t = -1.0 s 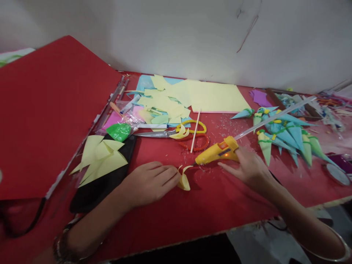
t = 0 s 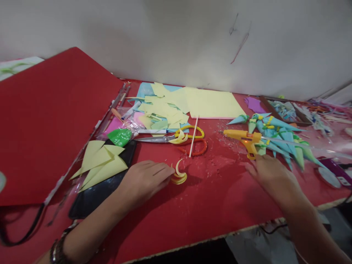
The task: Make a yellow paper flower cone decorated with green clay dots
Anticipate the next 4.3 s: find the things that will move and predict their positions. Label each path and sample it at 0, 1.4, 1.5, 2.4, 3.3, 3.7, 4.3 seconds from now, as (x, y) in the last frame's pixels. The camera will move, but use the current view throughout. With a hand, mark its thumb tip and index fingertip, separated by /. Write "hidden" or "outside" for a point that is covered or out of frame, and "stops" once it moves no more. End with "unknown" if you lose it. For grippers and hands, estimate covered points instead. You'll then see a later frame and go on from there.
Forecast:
curled yellow paper petal piece: (179, 175) (177, 175) (176, 174) (177, 168) (176, 163) stops
curled yellow paper petal piece: (179, 138) (194, 151) (192, 153) (190, 160) (190, 164) (189, 169) (188, 167)
left hand: (171, 175)/(171, 176) (169, 172)/(170, 174) (168, 171)/(170, 173) (171, 174)/(170, 174) (166, 167)/(169, 168) (165, 166)/(167, 167) (167, 165)/(171, 165)
right hand: (247, 163)/(250, 160) (200, 153)/(199, 150) (199, 154)/(197, 151) (195, 160)/(194, 162) (195, 163)/(191, 166) (194, 167)/(189, 170) (192, 167)/(188, 169)

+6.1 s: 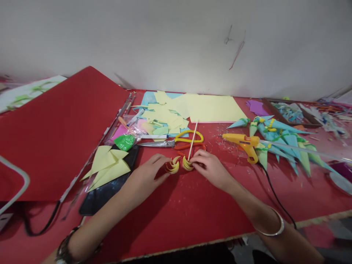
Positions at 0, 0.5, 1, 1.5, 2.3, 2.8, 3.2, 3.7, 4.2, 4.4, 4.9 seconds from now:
curled yellow paper petal piece: (187, 165) (192, 164) (196, 171) (196, 172) (198, 186) (204, 209) (189, 197) (181, 193) (180, 189) stops
thin wooden stick: (193, 140) (193, 140) (193, 140) (193, 140) (193, 140) (193, 140) (193, 140) (193, 140) (203, 141) stops
left hand: (170, 172)/(173, 166) (169, 164)/(178, 160) (173, 175)/(179, 162) (170, 168)/(175, 154) (175, 191)/(188, 177) (185, 218)/(204, 222) (183, 197)/(188, 183) (176, 193)/(181, 197) unknown
right hand: (193, 163)/(189, 166) (199, 162)/(193, 164) (200, 164)/(196, 169) (196, 165)/(195, 170) (205, 177)/(205, 186) (200, 201)/(202, 207) (192, 192)/(192, 198) (201, 142)/(190, 141) (202, 140)/(196, 144) (205, 141)/(200, 144) (199, 141)/(197, 144)

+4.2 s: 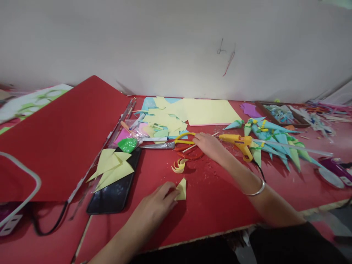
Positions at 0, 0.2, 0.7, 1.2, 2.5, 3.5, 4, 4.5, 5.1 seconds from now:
curled yellow paper petal piece: (181, 188) (180, 187) (180, 187) (182, 190) (177, 182) stops
thin wooden stick: (201, 142) (201, 143) (201, 143) (205, 178) (201, 179) (200, 175) (198, 182) (196, 180) (194, 182)
right hand: (200, 141)/(195, 145) (203, 142)/(199, 145) (197, 142)/(196, 145) (196, 182)/(192, 181) (182, 190)/(184, 192) (183, 192)/(179, 192) (181, 192)/(176, 192) (178, 192)/(180, 194) (178, 193)/(179, 195)

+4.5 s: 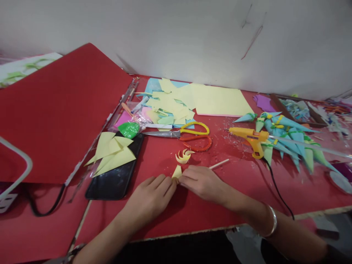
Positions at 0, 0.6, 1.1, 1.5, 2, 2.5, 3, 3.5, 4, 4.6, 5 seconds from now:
curled yellow paper petal piece: (177, 174) (177, 174) (177, 175) (176, 176) (176, 179) (178, 179) (177, 180) (180, 184) (183, 191) (183, 185) (183, 183)
thin wooden stick: (201, 172) (199, 175) (199, 178) (200, 176) (196, 175) (199, 180) (199, 180) (205, 181) (214, 189) (202, 182) (203, 182)
left hand: (170, 186)/(175, 186) (174, 186)/(175, 186) (174, 185)/(174, 187) (175, 187)/(175, 188) (175, 190)/(173, 191) (167, 191)/(174, 192) (164, 195)/(173, 192) (177, 192)/(174, 193) (187, 198)/(182, 210) (176, 191)/(174, 202) (180, 191)/(175, 200)
right hand: (180, 183)/(182, 185) (181, 184)/(182, 186) (182, 186)/(180, 185) (185, 187)/(180, 184) (183, 191)/(183, 192) (181, 189)/(182, 192) (179, 187)/(181, 191) (186, 194)/(183, 194) (191, 212)/(187, 210) (182, 197)/(186, 188) (184, 193)/(186, 194)

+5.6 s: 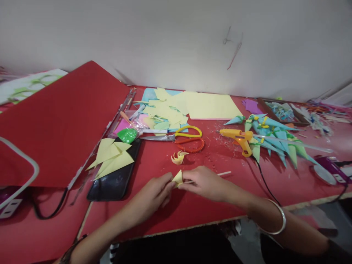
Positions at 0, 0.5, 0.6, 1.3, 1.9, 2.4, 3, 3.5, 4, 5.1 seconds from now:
curled yellow paper petal piece: (178, 178) (177, 175) (177, 175) (179, 180) (179, 180) (178, 183) (174, 190) (177, 186) (177, 187) (177, 183)
thin wooden stick: (200, 180) (202, 173) (200, 174) (198, 176) (197, 180) (198, 179) (203, 180) (199, 183) (198, 182) (205, 175)
left hand: (177, 182)/(171, 194) (176, 176)/(173, 190) (175, 178)/(173, 192) (175, 181)/(170, 192) (176, 184)/(168, 186) (172, 180)/(167, 193) (174, 180)/(162, 205) (171, 184)/(157, 205) (175, 192)/(161, 198) (175, 181)/(160, 204)
right hand: (178, 186)/(183, 186) (184, 181)/(183, 183) (182, 181)/(182, 183) (178, 185)/(175, 184) (181, 177)/(184, 185) (182, 181)/(177, 184) (185, 190)/(181, 193) (181, 188)/(179, 191) (179, 187)/(182, 191) (184, 184)/(186, 186)

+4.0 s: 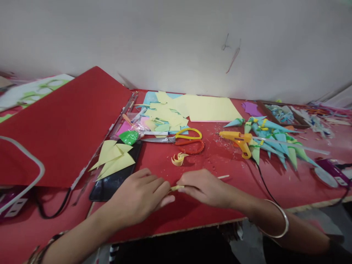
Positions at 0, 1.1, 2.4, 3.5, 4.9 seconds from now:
curled yellow paper petal piece: (177, 188) (177, 184) (174, 157) (168, 140) (188, 159)
thin wooden stick: (198, 183) (205, 176) (200, 164) (184, 125) (186, 124)
left hand: (175, 193)/(161, 199) (175, 182)/(160, 204) (174, 160)/(179, 154) (161, 137)/(161, 137) (179, 166)/(179, 168)
right hand: (179, 188)/(182, 193) (184, 185)/(186, 188) (179, 163)/(175, 160) (171, 125)/(164, 121) (192, 162)/(196, 167)

